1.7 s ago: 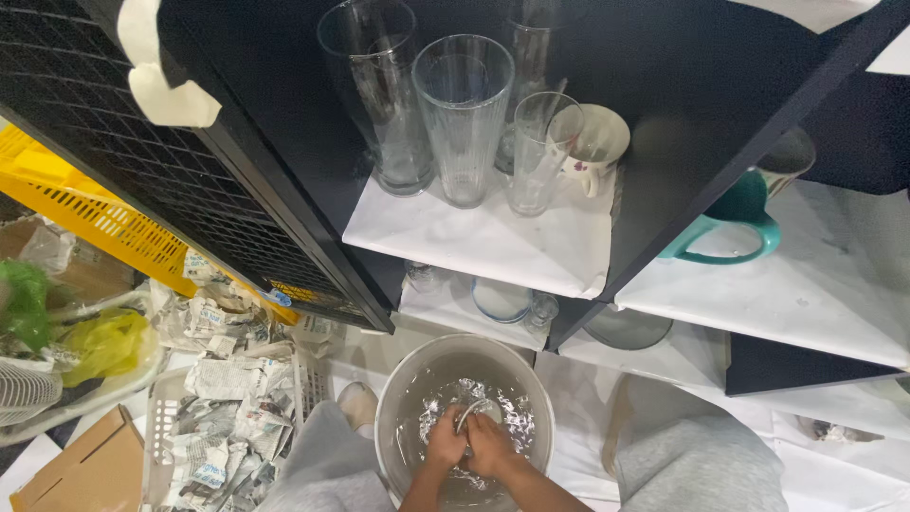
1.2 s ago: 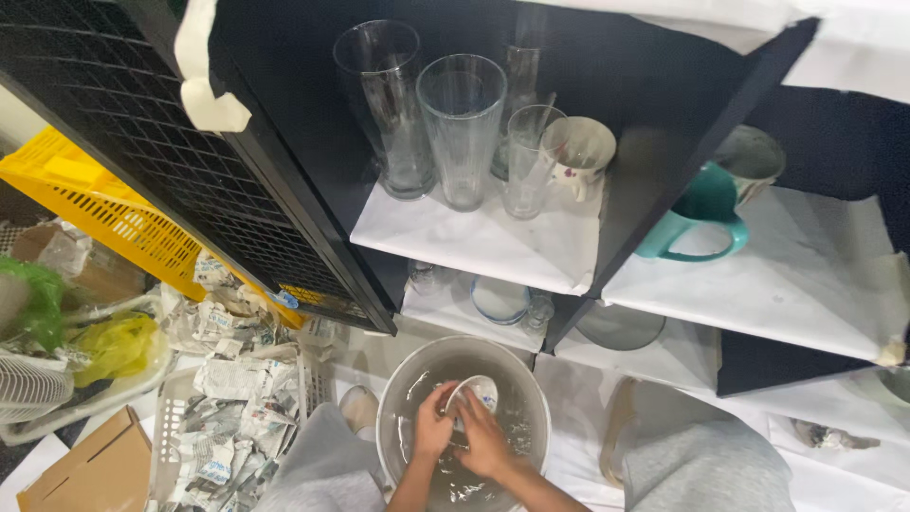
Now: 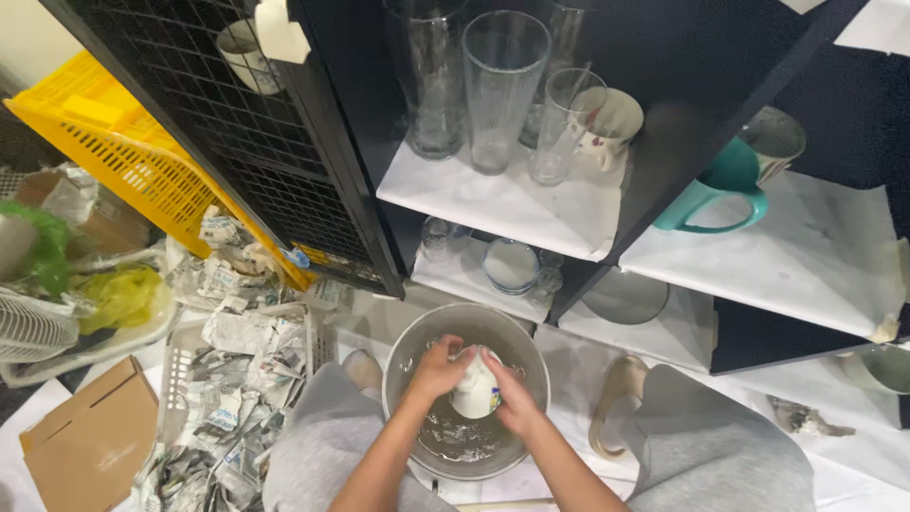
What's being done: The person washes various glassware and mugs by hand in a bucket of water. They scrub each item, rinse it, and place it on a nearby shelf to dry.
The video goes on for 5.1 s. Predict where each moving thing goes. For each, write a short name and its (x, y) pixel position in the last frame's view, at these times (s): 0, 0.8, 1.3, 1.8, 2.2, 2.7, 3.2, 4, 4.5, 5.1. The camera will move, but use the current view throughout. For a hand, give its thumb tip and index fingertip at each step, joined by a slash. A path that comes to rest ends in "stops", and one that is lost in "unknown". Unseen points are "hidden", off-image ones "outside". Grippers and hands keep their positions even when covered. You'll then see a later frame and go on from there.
small white bowl with colorful pattern: (475, 384) (470, 386) (450, 371) (453, 373) (458, 372) (482, 380) (470, 377) (454, 381) (480, 370) (476, 385)
left hand: (471, 350)/(456, 341) (484, 372)/(467, 356) (465, 370)/(443, 348) (467, 371)/(444, 346) (471, 371)/(451, 347) (447, 357)/(437, 343) (429, 363)/(437, 344) (441, 370)/(455, 352) (439, 358)/(432, 347) (432, 364)/(436, 347)
right hand: (482, 361)/(470, 368) (486, 348)/(466, 356) (488, 385)/(493, 385) (484, 395)/(480, 389) (459, 388)/(455, 374) (486, 371)/(477, 369) (480, 370)/(473, 373) (459, 398)/(470, 369) (498, 365)/(495, 349) (490, 370)/(483, 367)

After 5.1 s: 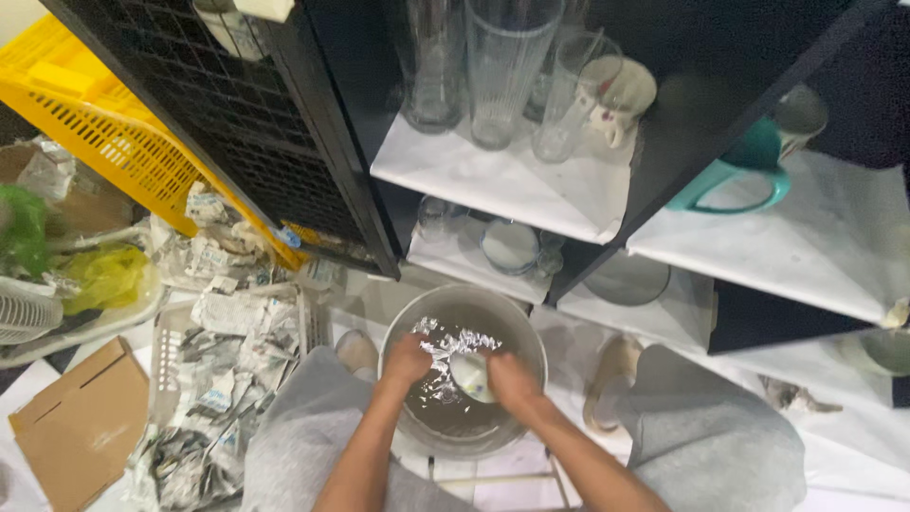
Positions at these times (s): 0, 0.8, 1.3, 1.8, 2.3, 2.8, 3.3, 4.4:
small white bowl with colorful pattern: (473, 375) (478, 340) (477, 341) (713, 286) (847, 169) (827, 166) stops
clear drinking glass: hidden hidden hidden hidden hidden hidden outside (543, 402)
left hand: (428, 355)/(432, 337) (438, 357)/(455, 310) (428, 350)/(450, 312) (440, 350)/(460, 314) (458, 355)/(469, 325) (475, 352)/(485, 334) (658, 350)/(675, 329) (503, 340)/(538, 365)
right hand: (488, 360)/(481, 357) (507, 363)/(497, 326) (510, 366)/(497, 328) (728, 291)/(756, 261) (865, 199)/(836, 196) (865, 252)/(871, 220) outside (534, 421)/(560, 375)

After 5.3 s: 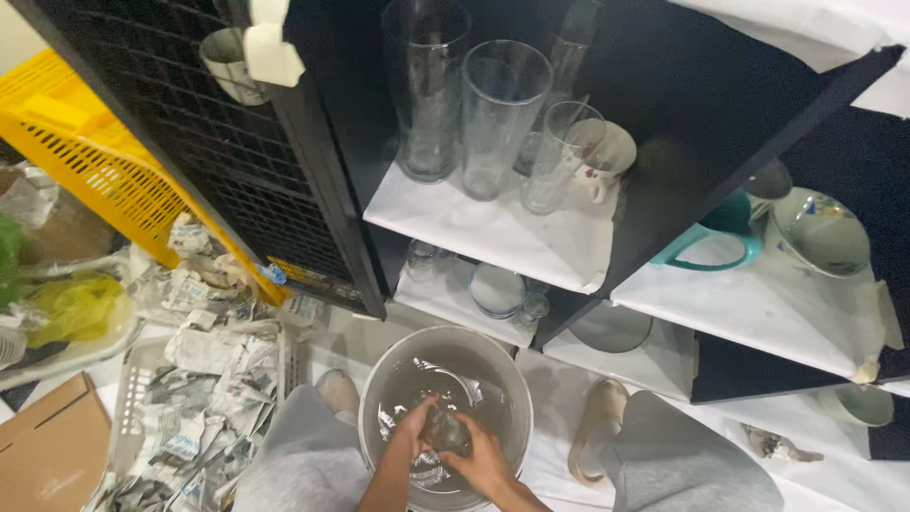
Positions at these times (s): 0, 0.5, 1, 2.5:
clear drinking glass: (446, 430) (450, 431) (459, 457) (464, 415)
left hand: (438, 392)/(446, 402) (463, 396)/(474, 419) (469, 404)/(470, 431) (477, 436)/(446, 410)
right hand: (442, 456)/(457, 415) (439, 450)/(459, 407) (439, 450)/(456, 421) (478, 387)/(470, 413)

